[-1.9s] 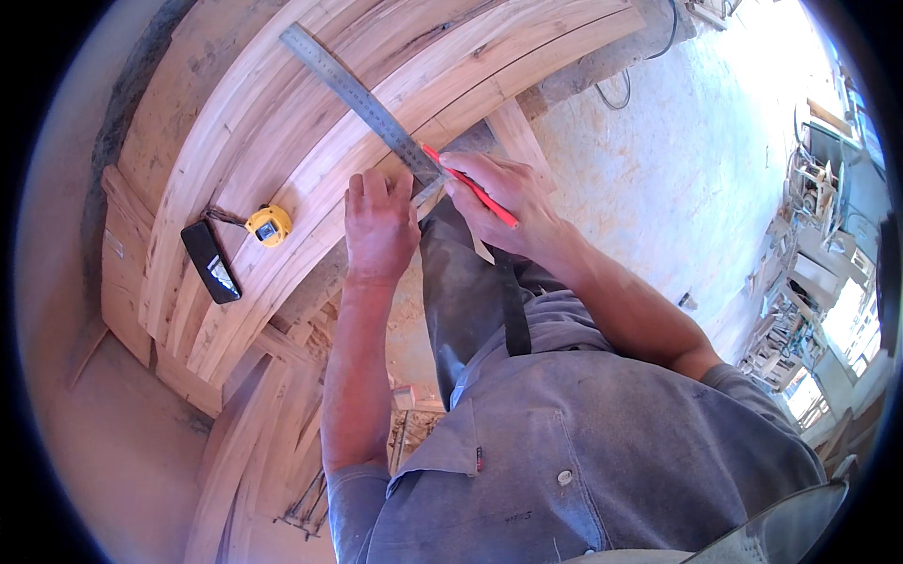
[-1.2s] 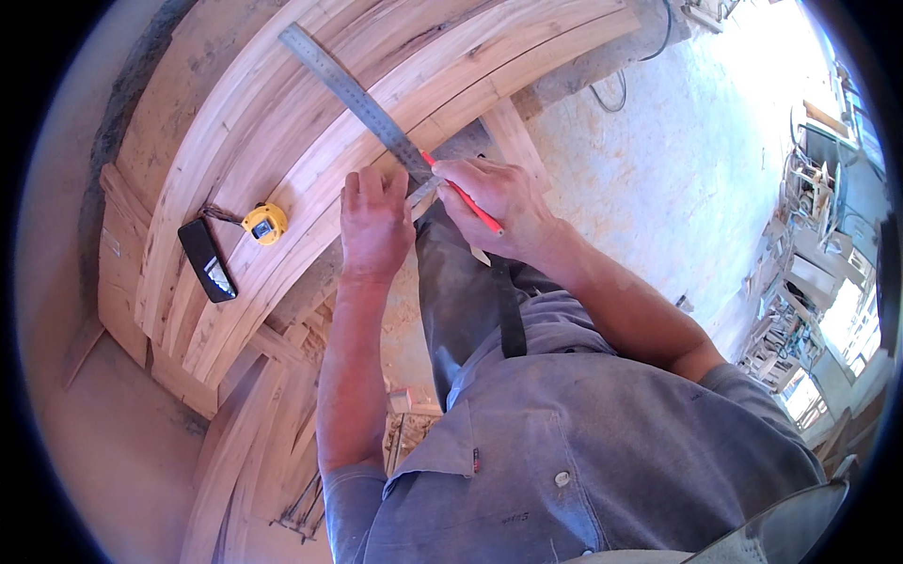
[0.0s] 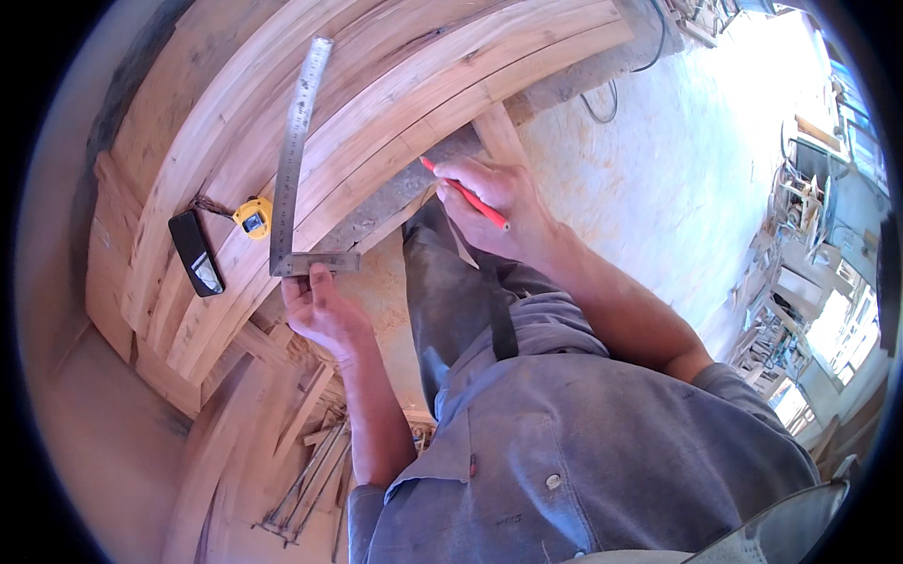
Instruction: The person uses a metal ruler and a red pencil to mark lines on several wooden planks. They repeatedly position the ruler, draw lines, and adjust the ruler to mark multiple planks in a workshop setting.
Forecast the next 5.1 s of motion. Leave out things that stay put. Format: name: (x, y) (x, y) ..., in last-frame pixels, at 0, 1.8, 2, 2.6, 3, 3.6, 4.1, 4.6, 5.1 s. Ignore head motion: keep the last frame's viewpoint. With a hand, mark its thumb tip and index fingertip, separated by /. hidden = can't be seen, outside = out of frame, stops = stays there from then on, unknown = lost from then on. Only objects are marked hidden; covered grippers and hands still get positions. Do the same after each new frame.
metal try square ruler: (291, 162) (382, 175) (383, 173) (382, 175) (383, 174) (383, 178) (361, 195) (355, 204) (353, 205)
red pencil: (467, 195) (481, 154) (480, 154) (480, 154) (480, 153) (458, 187) (370, 157) (362, 168) (362, 169)
left hand: (319, 265)/(307, 253) (321, 236)/(330, 246) (322, 236)/(331, 247) (322, 236)/(331, 249) (323, 236)/(333, 251) (328, 236)/(340, 254) stops
right hand: (448, 192)/(450, 179) (463, 121)/(453, 143) (462, 121)/(453, 144) (461, 120)/(452, 143) (461, 121)/(452, 143) (466, 125)/(423, 173) (338, 185)/(346, 182) (334, 197)/(339, 193) (335, 197)/(338, 194)

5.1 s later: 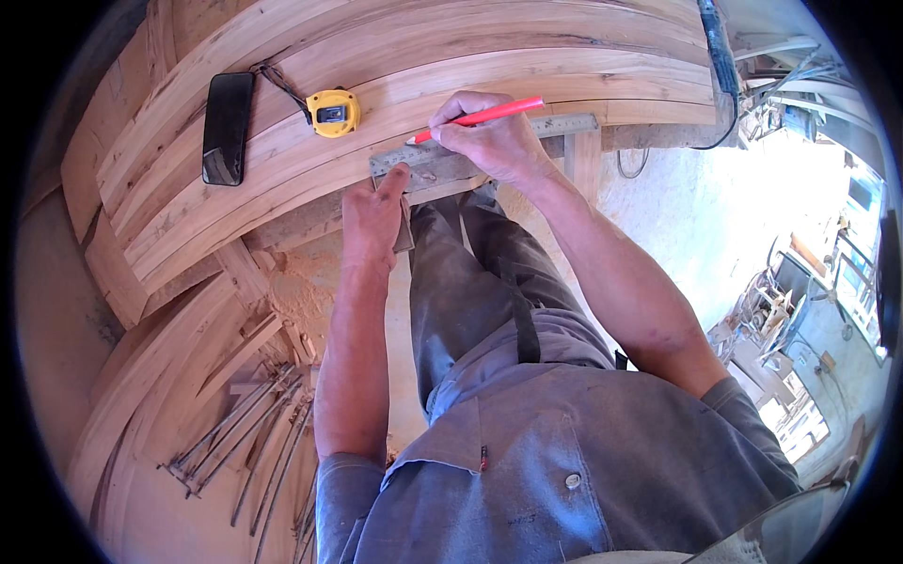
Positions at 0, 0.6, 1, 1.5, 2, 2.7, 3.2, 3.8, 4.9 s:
metal try square ruler: (437, 149) (437, 150) (437, 150) (441, 148) (445, 147) (229, 347) (348, 88) (375, 89) (378, 86)
red pencil: (476, 118) (476, 118) (476, 117) (477, 119) (486, 103) (323, 126) (580, 153) (467, 232) (438, 199)
right hand: (434, 132)/(435, 130) (435, 130)/(437, 131) (436, 131)/(437, 130) (435, 130)/(437, 131) (448, 107)/(441, 107) (335, 119)/(312, 106) (552, 149)/(568, 114) (449, 234)/(452, 203) (420, 193)/(426, 165)

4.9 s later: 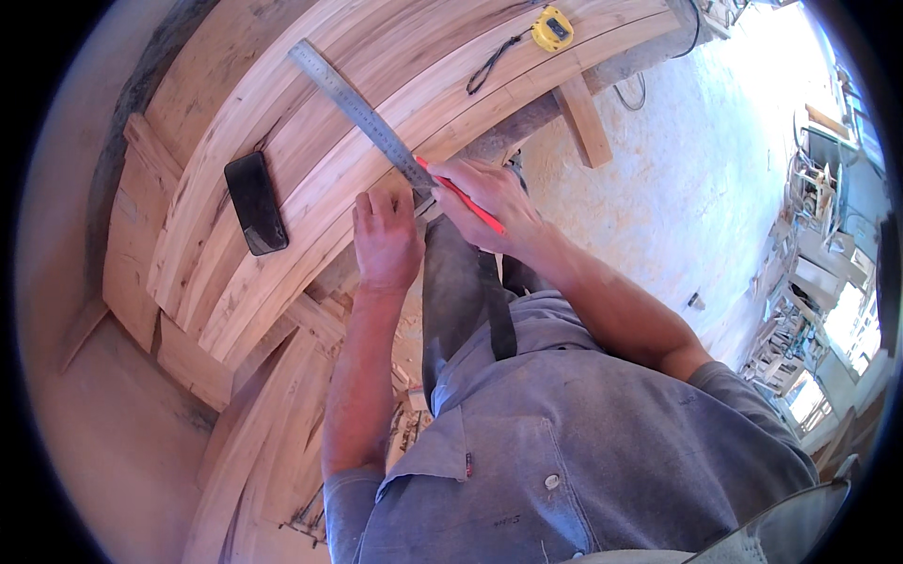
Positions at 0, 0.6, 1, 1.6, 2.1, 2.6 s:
metal try square ruler: (370, 121) (369, 122) (370, 124) (344, 148) (315, 182) (406, 183)
red pencil: (461, 196) (464, 200) (462, 203) (476, 202) (469, 193) (491, 163)
left hand: (402, 220)/(407, 200) (403, 223)/(406, 203) (403, 222)/(406, 203) (384, 242)/(375, 225) (349, 273)/(331, 258) (367, 276)/(360, 250)
right hand: (444, 197)/(439, 172) (445, 195)/(441, 177) (441, 192)/(438, 177) (456, 198)/(453, 184) (452, 189)/(448, 181) (473, 143)/(472, 168)

